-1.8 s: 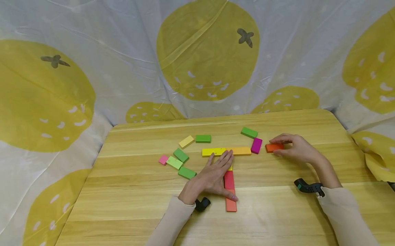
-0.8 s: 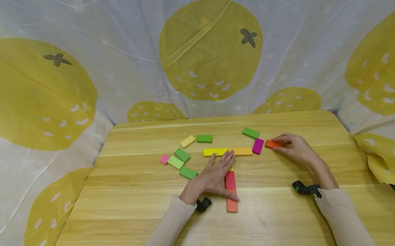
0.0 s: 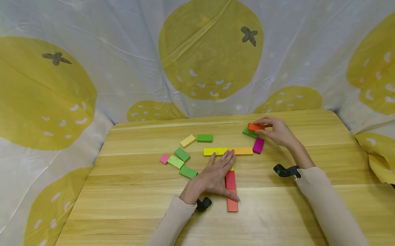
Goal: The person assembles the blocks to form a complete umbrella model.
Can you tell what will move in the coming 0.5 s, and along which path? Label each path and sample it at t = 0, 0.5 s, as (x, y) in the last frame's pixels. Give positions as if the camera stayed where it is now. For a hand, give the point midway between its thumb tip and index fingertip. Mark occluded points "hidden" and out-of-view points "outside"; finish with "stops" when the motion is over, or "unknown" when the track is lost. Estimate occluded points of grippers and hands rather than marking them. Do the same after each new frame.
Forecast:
red-orange block: (256, 128) (237, 123)
right hand: (251, 128) (232, 124)

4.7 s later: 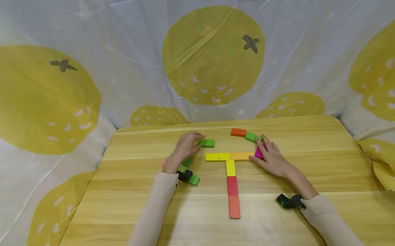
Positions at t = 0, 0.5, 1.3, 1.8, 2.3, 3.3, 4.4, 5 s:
bright green block: (207, 143) (212, 139) (222, 134) stops
left hand: (199, 142) (207, 139) (217, 135) (218, 136) (218, 135) (191, 140) (181, 159) (184, 159)

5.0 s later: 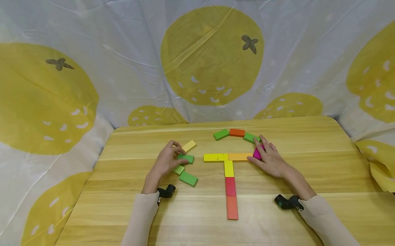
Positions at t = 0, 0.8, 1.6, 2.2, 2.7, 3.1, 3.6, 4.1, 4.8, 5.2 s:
green block: (186, 159) (188, 159) (195, 154) (203, 145) (204, 145) (207, 143) (209, 142) stops
left hand: (183, 159) (185, 160) (191, 155) (200, 146) (198, 147) (201, 145) (204, 144) (205, 143) (205, 145) (207, 146)

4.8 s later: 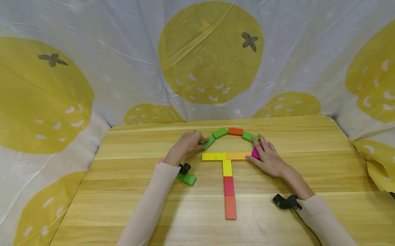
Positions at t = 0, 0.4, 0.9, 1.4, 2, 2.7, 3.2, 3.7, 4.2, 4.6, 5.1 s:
left hand: (203, 145) (205, 146) (205, 144) (205, 143) (202, 145) (202, 140) (201, 138) (199, 137) (189, 157) (186, 176) (187, 172)

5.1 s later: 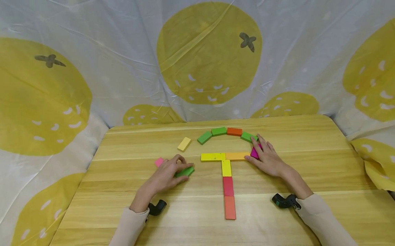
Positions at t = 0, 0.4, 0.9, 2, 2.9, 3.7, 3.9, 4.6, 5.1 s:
green block: (185, 173) (185, 175) (187, 170) (194, 155) (196, 148) stops
left hand: (187, 173) (181, 178) (184, 171) (190, 155) (192, 149) stops

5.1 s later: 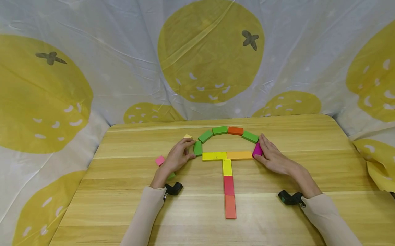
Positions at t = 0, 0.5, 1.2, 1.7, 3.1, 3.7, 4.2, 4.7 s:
left hand: (192, 149) (192, 149) (192, 149) (192, 149) (192, 149) (192, 150) (176, 161) (168, 178)

